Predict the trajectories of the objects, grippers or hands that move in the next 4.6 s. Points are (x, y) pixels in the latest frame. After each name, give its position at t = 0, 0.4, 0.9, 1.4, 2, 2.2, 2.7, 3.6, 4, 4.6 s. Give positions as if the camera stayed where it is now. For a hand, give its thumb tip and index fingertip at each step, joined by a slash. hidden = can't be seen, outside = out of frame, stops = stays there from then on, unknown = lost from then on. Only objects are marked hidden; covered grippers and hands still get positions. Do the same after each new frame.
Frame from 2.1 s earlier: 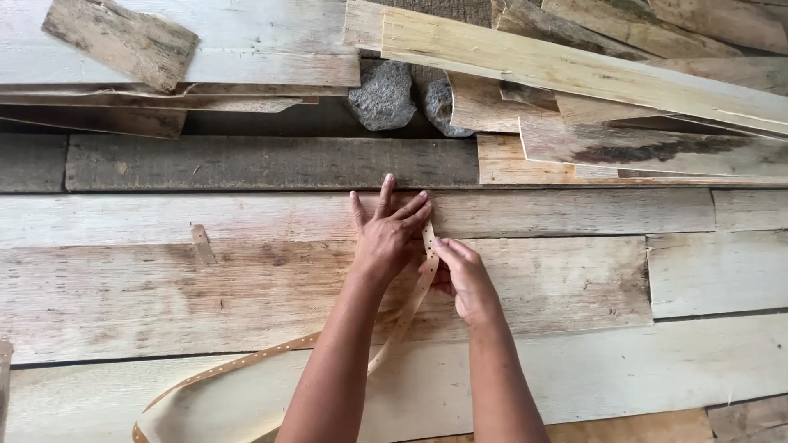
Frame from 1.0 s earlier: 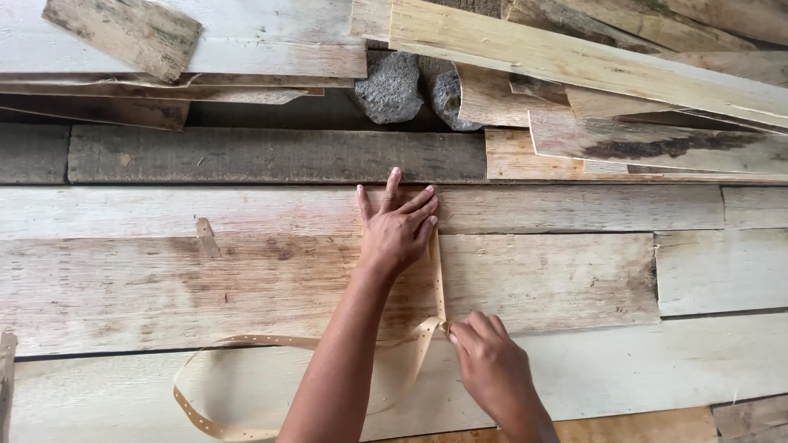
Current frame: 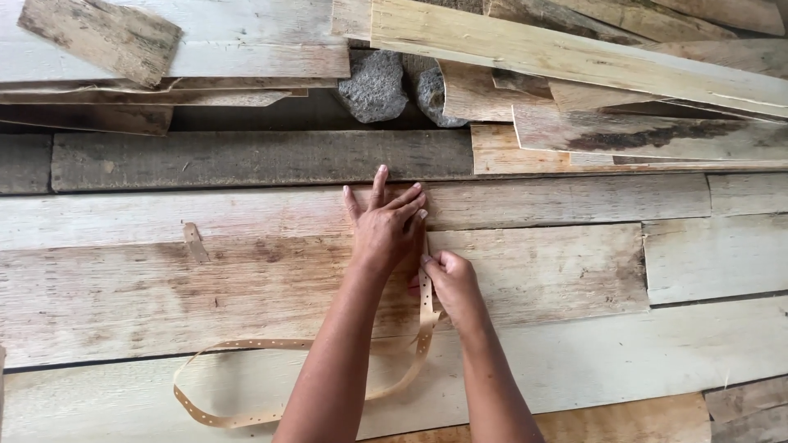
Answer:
perforated brown paper tape strip: (421, 347) (418, 347) (418, 346) (404, 332) (397, 309) (401, 309) (418, 313) outside (395, 399) (411, 398)
left hand: (421, 216)/(423, 198) (423, 220)/(422, 196) (424, 251)/(421, 198) (420, 250)/(420, 190) (418, 248)/(414, 183) (420, 248)/(414, 183) (401, 226)/(407, 171) (406, 304)/(408, 271) (396, 275)/(409, 238) (415, 316)/(428, 287)
right hand: (425, 259)/(421, 271) (422, 262)/(420, 273) (418, 260)/(416, 269) (432, 222)/(444, 227) (420, 183)/(468, 166) (416, 183)/(471, 167) (418, 220)/(458, 193) (479, 378)/(476, 369) (411, 275)/(413, 269) (475, 316)/(469, 302)

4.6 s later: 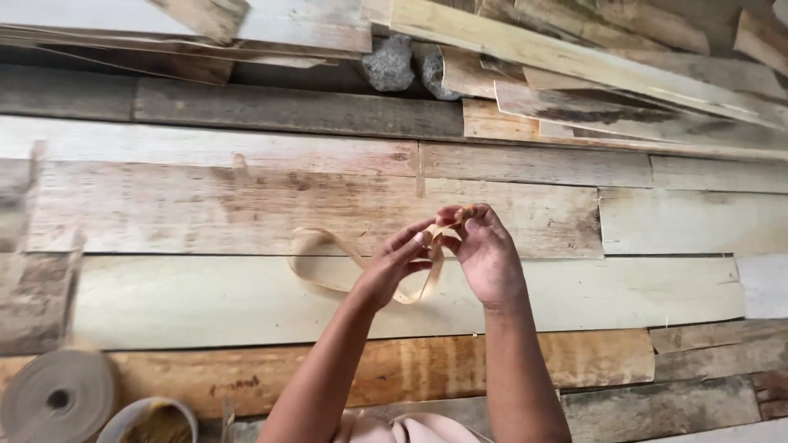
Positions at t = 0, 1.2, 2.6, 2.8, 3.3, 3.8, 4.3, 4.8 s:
perforated brown paper tape strip: (419, 293) outside outside (185, 419) outside outside outside (271, 373)
left hand: (423, 237)/(432, 220) outside outside outside outside outside outside (245, 347)/(261, 325)
right hand: (469, 222)/(465, 215) outside (306, 314)/(305, 290) outside outside/(169, 438) outside (304, 339)/(321, 325) (262, 272)/(282, 262)

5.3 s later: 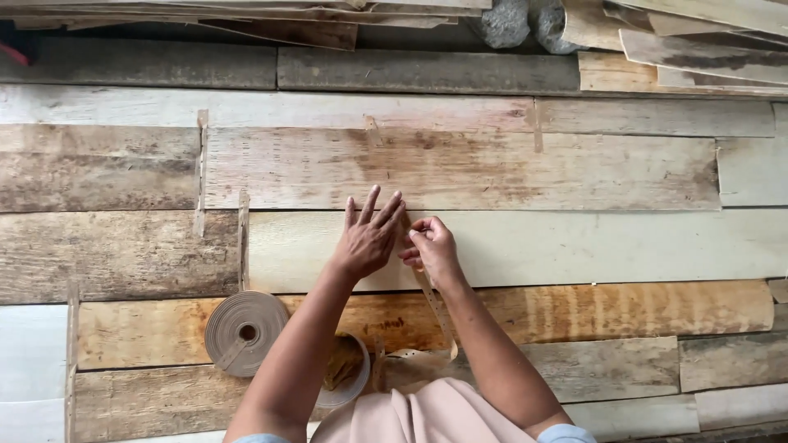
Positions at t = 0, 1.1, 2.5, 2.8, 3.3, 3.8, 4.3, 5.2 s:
perforated brown paper tape strip: (431, 295) (434, 300) (712, 351) (668, 357) (619, 299) (601, 296) stops
left hand: (391, 234)/(402, 205) (395, 240)/(409, 217) (749, 352)/(746, 355) (739, 274)/(732, 268) (564, 216)/(573, 187) (572, 228)/(592, 204) (578, 228)/(588, 207) (577, 235)/(589, 216)
right hand: (413, 233)/(415, 227) (422, 241)/(419, 244) (707, 359)/(680, 343) (702, 304)/(694, 306) (622, 230)/(618, 240) (591, 225)/(587, 233) (588, 228)/(585, 236) (593, 231)/(587, 242)

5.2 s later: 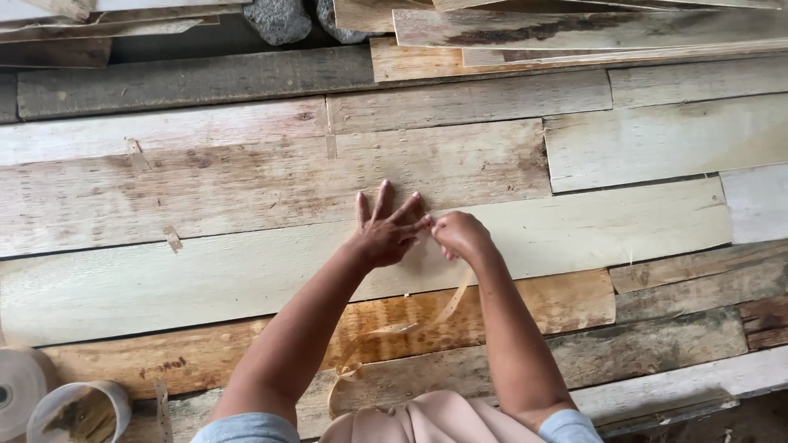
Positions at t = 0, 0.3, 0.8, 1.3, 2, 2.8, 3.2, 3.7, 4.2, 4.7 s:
perforated brown paper tape strip: (448, 308) (403, 282) (422, 286) (447, 325) (172, 420) outside outside (387, 424) (378, 408) (370, 348)
left hand: (417, 240)/(431, 219) (410, 231)/(428, 209) (415, 227)/(420, 196) (429, 345)/(434, 352) outside outside outside outside/(383, 426) (278, 362)/(264, 315) (266, 341)/(247, 307)
right hand: (441, 235)/(438, 246) (436, 219)/(441, 228) (461, 227)/(454, 212) (515, 283)/(518, 261) (177, 314)/(181, 301) (184, 439)/(153, 403) outside (457, 319)/(445, 312) (368, 331)/(363, 322) (276, 303)/(281, 310)

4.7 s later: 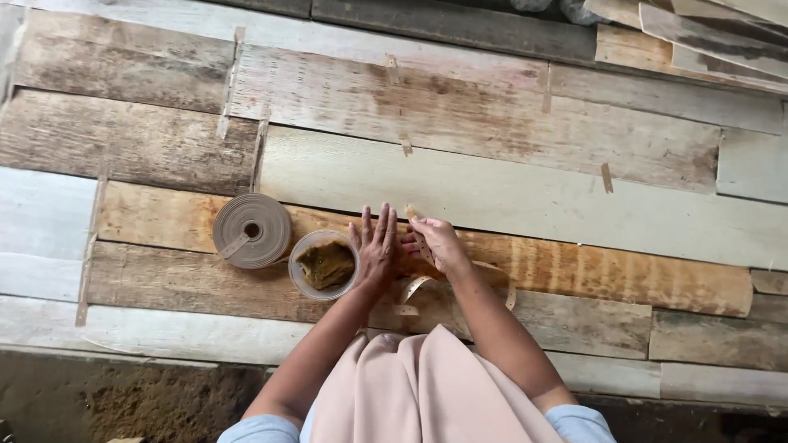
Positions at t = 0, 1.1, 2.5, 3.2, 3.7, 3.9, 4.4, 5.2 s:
perforated brown paper tape strip: (492, 271) (500, 269) (495, 252) (512, 273) (518, 314) (517, 315) (660, 296) (614, 301)
left hand: (396, 247)/(396, 211) (418, 227)/(419, 210) (420, 238)/(412, 196) (406, 239)/(421, 209) (510, 243)/(508, 220) (550, 265)/(553, 267) (686, 286)/(680, 284) (576, 253)/(585, 218)
right hand: (415, 216)/(414, 224) (419, 237)/(417, 246) (415, 205)/(442, 174) (424, 246)/(454, 197) (565, 234)/(546, 197) (589, 231)/(555, 210) (638, 299)/(632, 296) (613, 246)/(607, 253)

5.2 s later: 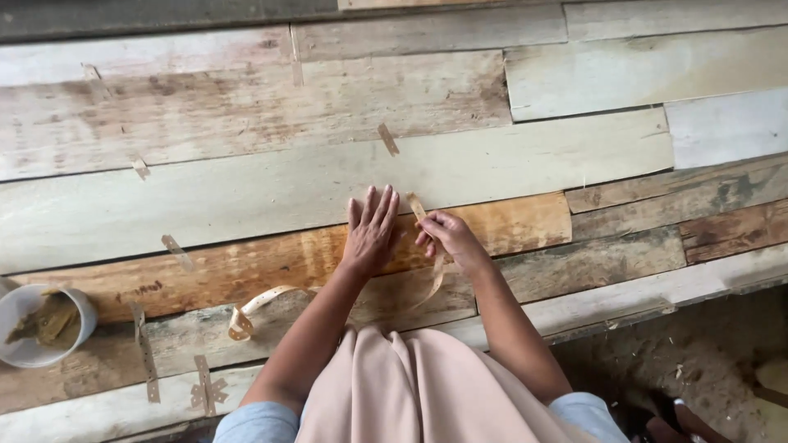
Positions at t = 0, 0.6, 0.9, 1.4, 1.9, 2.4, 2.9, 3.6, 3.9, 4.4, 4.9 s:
perforated brown paper tape strip: (435, 277) (454, 261) (456, 261) (446, 270) (450, 267) (418, 282) (417, 285) (313, 342) (174, 394) (174, 371) (300, 327)
clear plastic tub with brown sponge: (43, 325) (43, 325) (43, 325) (43, 325) (43, 325) (43, 325) (43, 325) (43, 325) (43, 325) (227, 256) (286, 286)
left hand: (401, 231)/(396, 194) (404, 226)/(411, 189) (401, 220)/(400, 183) (400, 232)/(422, 198) (411, 233)/(424, 208) (415, 234)/(425, 210) (400, 244)/(424, 230) (324, 321)/(337, 315) (161, 389)/(180, 371) (169, 358)/(177, 328) (316, 316)/(326, 296)
right hand: (422, 220)/(422, 226) (436, 213)/(442, 207) (440, 199)/(437, 206) (425, 214)/(424, 222) (427, 219)/(424, 229) (435, 224)/(435, 229) (425, 218)/(443, 206) (314, 288)/(309, 275) (171, 307)/(132, 291) (257, 283)/(256, 273) (309, 306)/(312, 302)

